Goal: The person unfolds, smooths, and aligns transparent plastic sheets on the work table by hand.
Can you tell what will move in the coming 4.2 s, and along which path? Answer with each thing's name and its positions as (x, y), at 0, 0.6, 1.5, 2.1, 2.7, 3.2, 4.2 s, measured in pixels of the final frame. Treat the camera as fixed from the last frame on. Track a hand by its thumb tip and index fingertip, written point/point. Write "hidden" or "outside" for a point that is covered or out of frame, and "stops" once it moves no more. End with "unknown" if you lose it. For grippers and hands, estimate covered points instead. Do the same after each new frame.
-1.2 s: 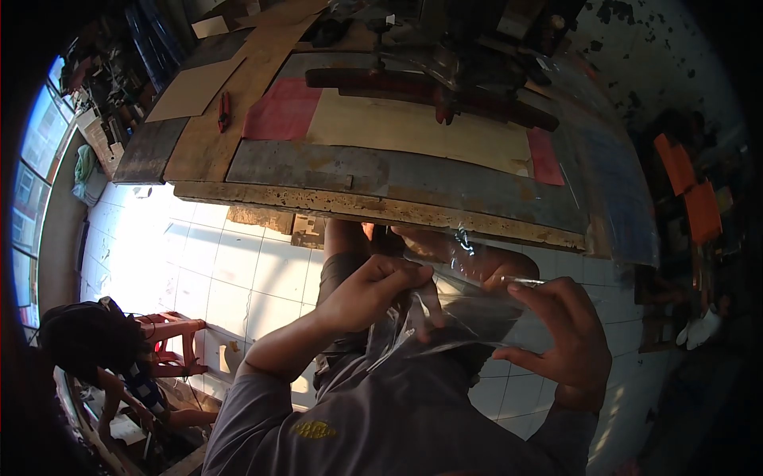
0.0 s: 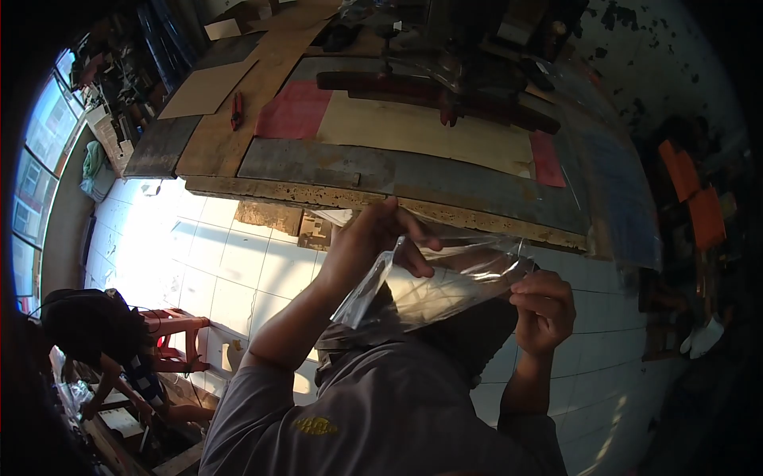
transparent plastic sheet: (441, 276) (434, 299) (467, 303) (480, 273) (481, 249) (472, 255) (442, 270)
left hand: (388, 198)/(423, 239) (462, 279)/(470, 281) (483, 277)/(500, 247) (406, 254)/(400, 221) (417, 206)/(404, 164) (418, 206)/(416, 157) (444, 202)/(449, 168)
right hand: (505, 294)/(512, 297) (458, 290)/(485, 242) (501, 258)/(505, 236) (573, 240)/(571, 234) (618, 237)/(609, 230) (592, 236)/(586, 223) (501, 231)/(506, 198)

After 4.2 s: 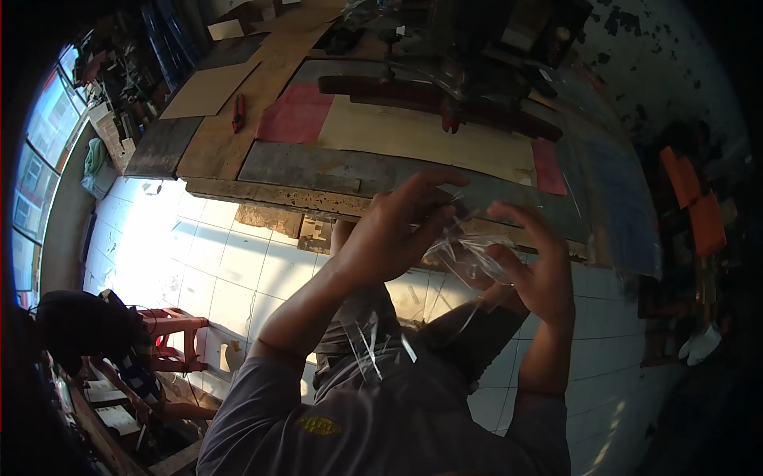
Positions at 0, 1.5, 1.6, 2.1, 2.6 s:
transparent plastic sheet: (441, 280) (443, 281) (440, 281) (418, 245) (419, 245)
left hand: (444, 212)/(451, 177) (443, 213)/(455, 197) (438, 206)/(450, 187) (393, 124)/(408, 104) (366, 122)/(376, 102)
right hand: (501, 241)/(507, 208) (483, 250)/(486, 216) (482, 253)/(486, 209) (493, 264)/(494, 243) (522, 249)/(519, 243)

